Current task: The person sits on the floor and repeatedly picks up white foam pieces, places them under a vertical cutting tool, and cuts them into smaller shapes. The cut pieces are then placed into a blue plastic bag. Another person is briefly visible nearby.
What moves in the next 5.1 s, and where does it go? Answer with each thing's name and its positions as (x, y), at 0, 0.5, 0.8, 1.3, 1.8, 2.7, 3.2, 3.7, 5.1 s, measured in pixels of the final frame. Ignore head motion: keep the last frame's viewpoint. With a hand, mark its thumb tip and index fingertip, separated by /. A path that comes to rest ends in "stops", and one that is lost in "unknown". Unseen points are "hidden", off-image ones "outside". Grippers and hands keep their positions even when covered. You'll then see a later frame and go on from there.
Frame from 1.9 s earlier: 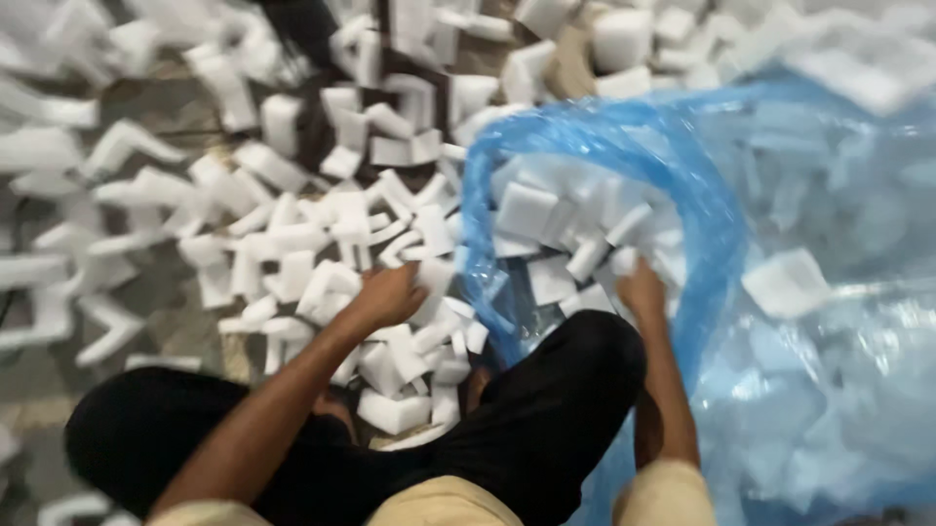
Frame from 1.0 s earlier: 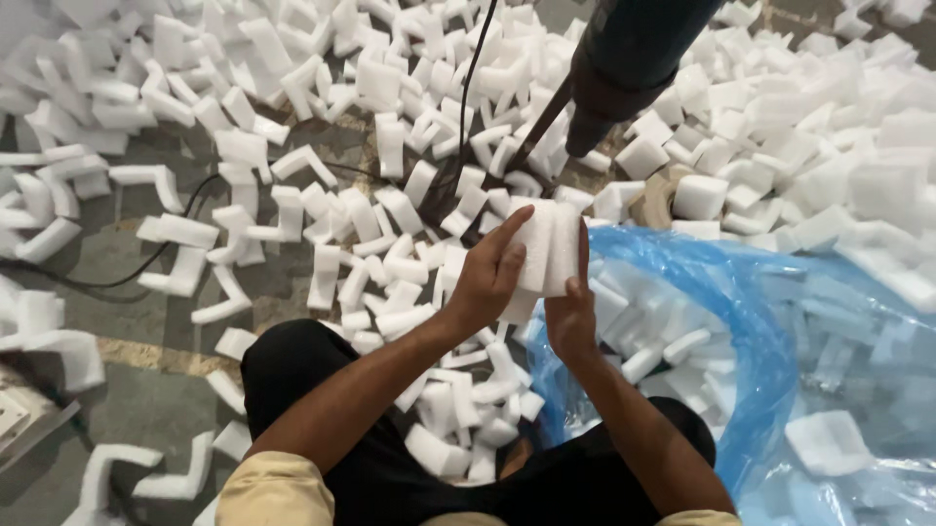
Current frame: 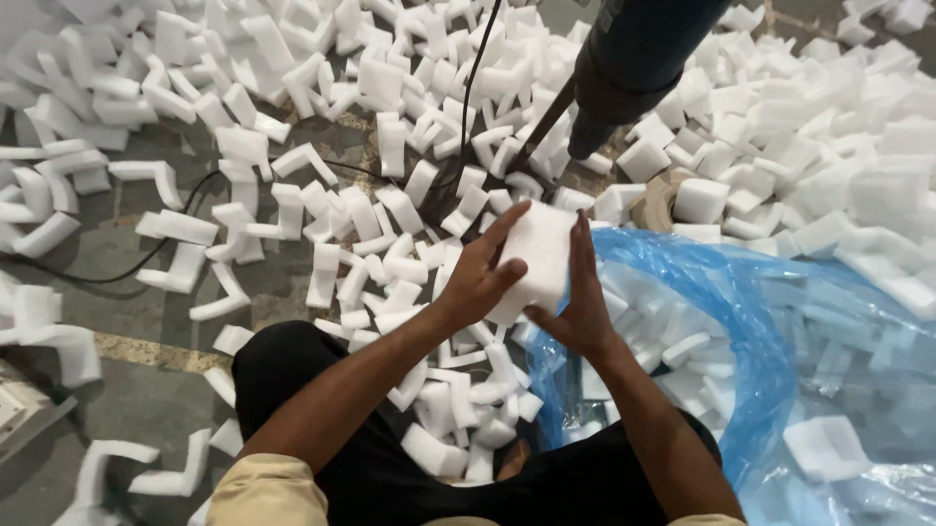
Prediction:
white L-shaped foam piece: (526, 266) (529, 191) (530, 150) (547, 241) hidden hidden hidden hidden hidden
flat white foam square: (560, 256) (568, 195) (560, 158) (565, 238) hidden hidden hidden hidden hidden
white L-shaped foam piece: hidden hidden hidden hidden (426, 304) (547, 242) (535, 242) (542, 171) (530, 142)
flat white foam square: hidden hidden hidden hidden hidden (643, 231) (564, 244) (578, 174) (561, 148)
left hand: (529, 264)/(528, 210) (525, 162)/(514, 122) (524, 128)/(507, 87) (521, 237)/(518, 215) (437, 326)/(410, 288) (539, 248)/(536, 208) (522, 261)/(519, 213) (526, 148)/(533, 113) (520, 117)/(507, 76)
right hand: (530, 306)/(582, 224) (590, 201)/(547, 182) (589, 168)/(540, 148) (564, 273)/(580, 227) (714, 350)/(717, 343) (627, 259)/(656, 214) (557, 277)/(569, 230) (592, 181)/(568, 156) (593, 155)/(554, 134)

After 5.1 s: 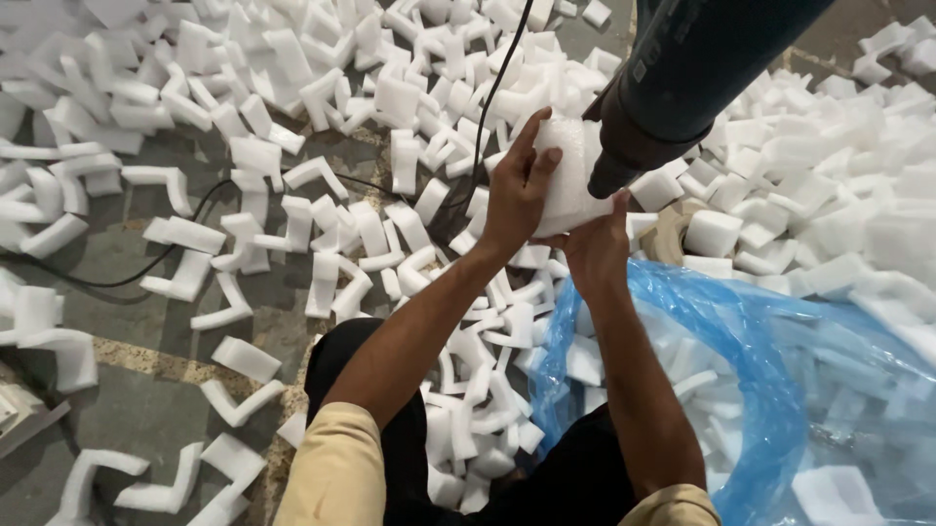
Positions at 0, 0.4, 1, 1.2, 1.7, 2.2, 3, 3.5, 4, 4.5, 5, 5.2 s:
white L-shaped foam piece: (563, 175) (565, 235) hidden hidden hidden hidden hidden hidden hidden hidden hidden hidden
flat white foam square: (594, 183) (585, 237) hidden hidden hidden hidden hidden hidden hidden hidden hidden hidden
white L-shaped foam piece: hidden hidden (499, 343) (515, 342) (578, 275) (567, 267) (574, 252) (563, 268) (584, 163) (562, 249) hidden hidden
flat white foam square: hidden hidden (596, 332) (600, 334) (669, 270) (597, 270) (599, 253) (592, 272) (616, 174) (583, 253) hidden hidden
left hand: (556, 151)/(546, 110) (570, 229)/(555, 185) (499, 363)/(491, 329) (517, 363)/(506, 341) (558, 282)/(577, 240) (555, 274)/(563, 233) (559, 264)/(574, 221) (567, 272)/(556, 211) (580, 131)/(572, 89) (558, 233)/(551, 205) (447, 343)/(456, 313) (481, 336)/(474, 320)
right hand: (626, 192)/(585, 167) (555, 280)/(604, 214) (611, 347)/(620, 326) (584, 355)/(588, 322) (667, 309)/(683, 262) (599, 293)/(608, 247) (594, 283)/(613, 226) (580, 310)/(605, 244) (649, 179)/(598, 154) (560, 293)/(594, 234) (865, 396)/(835, 375) (715, 363)/(760, 362)

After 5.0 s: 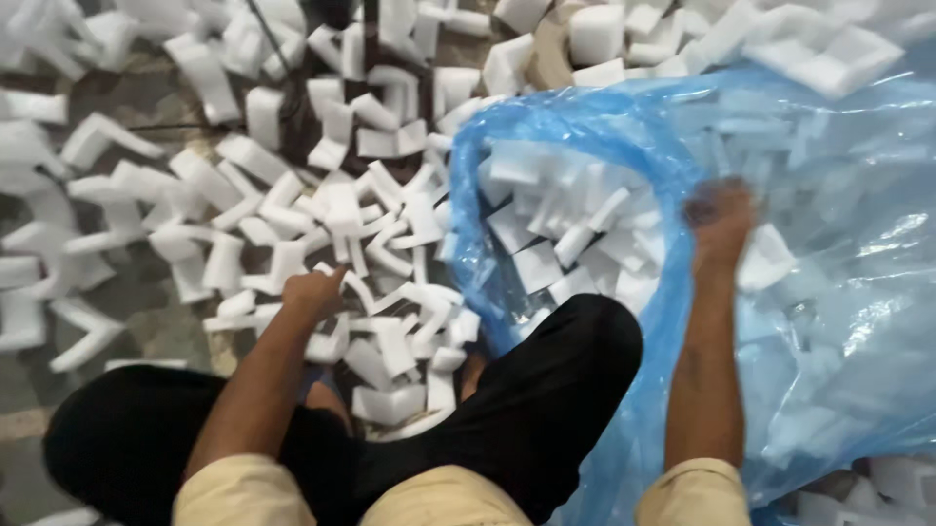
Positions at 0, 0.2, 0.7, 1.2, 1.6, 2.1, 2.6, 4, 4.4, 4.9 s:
white L-shaped foam piece: hidden (344, 319) (420, 229) (381, 229) (387, 208) (425, 220) (367, 221) (366, 181) (322, 65) (381, 162)
flat white foam square: hidden hidden (629, 201) (538, 229) hidden hidden hidden hidden hidden hidden
flat white foam square: hidden hidden hidden hidden hidden (595, 159) (420, 192) (406, 168) (371, 68) (405, 154)
left hand: (345, 304)/(343, 268) (370, 287)/(358, 273) (420, 222)/(403, 182) (362, 220)/(373, 191) (382, 233)/(386, 192) (416, 215)/(415, 176) (359, 231)/(338, 181) (347, 169)/(312, 106) (265, 22)/outside (355, 162)/(338, 124)
right hand: (756, 194)/(726, 182) (620, 208)/(663, 188) (607, 214)/(628, 195) (571, 192)/(566, 163) (565, 194)/(604, 152) (598, 198)/(608, 139) (430, 236)/(433, 161) (428, 188)/(406, 140) (402, 51)/(348, 37) (425, 210)/(419, 129)

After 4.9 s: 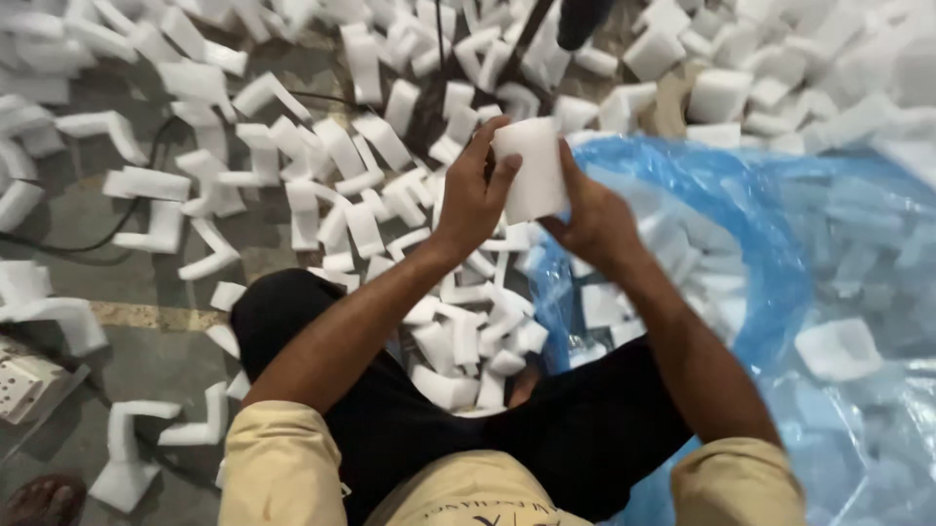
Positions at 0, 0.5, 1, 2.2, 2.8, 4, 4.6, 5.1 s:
white L-shaped foam piece: hidden (530, 226) (560, 206) (529, 117) (529, 187) (532, 170) hidden hidden
flat white foam square: hidden hidden (707, 210) (578, 111) (562, 181) (556, 168) hidden hidden
white L-shaped foam piece: hidden hidden hidden hidden hidden hidden (515, 297) (546, 263)
left hand: (518, 162)/(510, 129) (534, 250)/(531, 216) (551, 213)/(552, 185) (517, 81)/(521, 37) (527, 205)/(519, 134) (526, 167)/(512, 127) (518, 339)/(520, 311) (548, 288)/(547, 274)
right hand: (547, 222)/(566, 151) (715, 220)/(719, 207) (711, 227)/(715, 225) (607, 104)/(580, 73) (525, 242)/(589, 140) (546, 212)/(568, 145) (670, 250)/(691, 239) (695, 252)/(728, 242)

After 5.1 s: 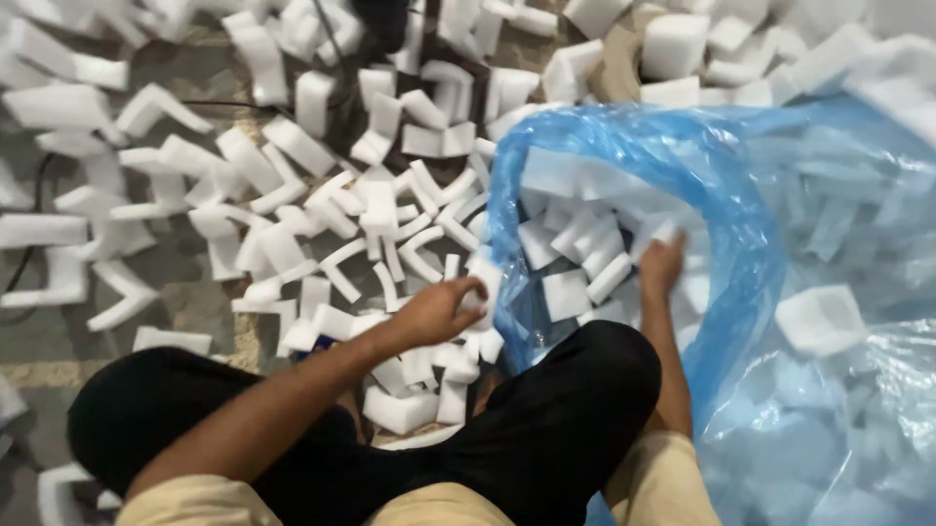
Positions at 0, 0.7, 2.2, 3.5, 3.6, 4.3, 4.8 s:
white L-shaped foam piece: (481, 285) (424, 246) (425, 220) (428, 229) (451, 231) hidden hidden
flat white foam square: (661, 237) (472, 231) (457, 209) (449, 224) (471, 225) hidden hidden
left hand: (484, 314)/(485, 295) (398, 254)/(391, 199) (408, 261)/(390, 179) (405, 211)/(401, 181) (425, 221)/(425, 200) (431, 271)/(427, 275) (401, 278)/(402, 276)
right hand: (656, 236)/(690, 222) (474, 243)/(468, 185) (442, 269)/(479, 157) (445, 278)/(467, 182) (469, 278)/(469, 195) (911, 179)/(910, 168) (787, 166)/(781, 143)

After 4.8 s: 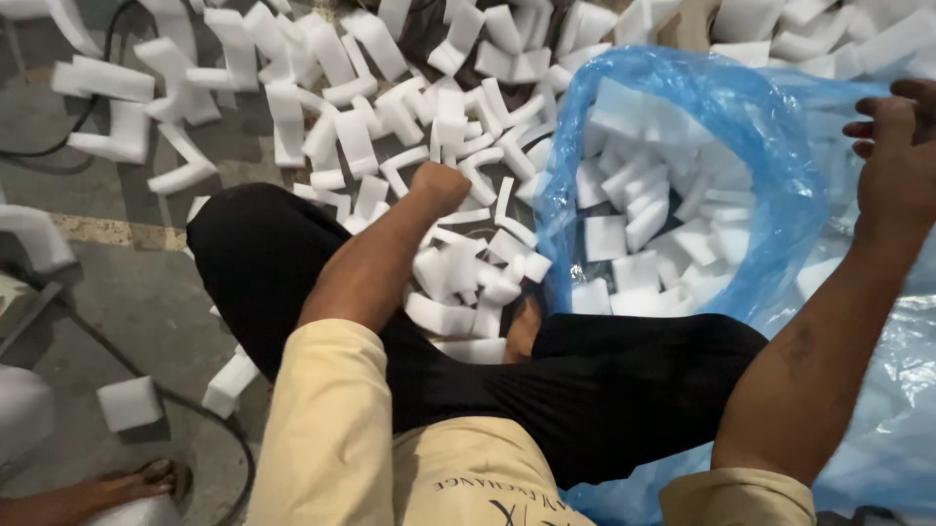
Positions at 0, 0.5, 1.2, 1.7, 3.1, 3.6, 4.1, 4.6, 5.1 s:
left hand: (452, 193)/(452, 193) (452, 270)/(450, 248) (444, 246)/(459, 224) (431, 240)/(449, 221) (488, 246)/(493, 237) (478, 238)/(486, 233) (469, 238)/(483, 234) (485, 277)/(509, 275) (444, 272)/(453, 280)
right hand: (889, 125)/(889, 101) (795, 101)/(804, 80) (555, 138)/(563, 127) (503, 145)/(515, 134) (514, 132)/(525, 132) (499, 128)/(502, 124) (434, 113)/(422, 103) (684, 195)/(683, 144) (633, 256)/(673, 234)

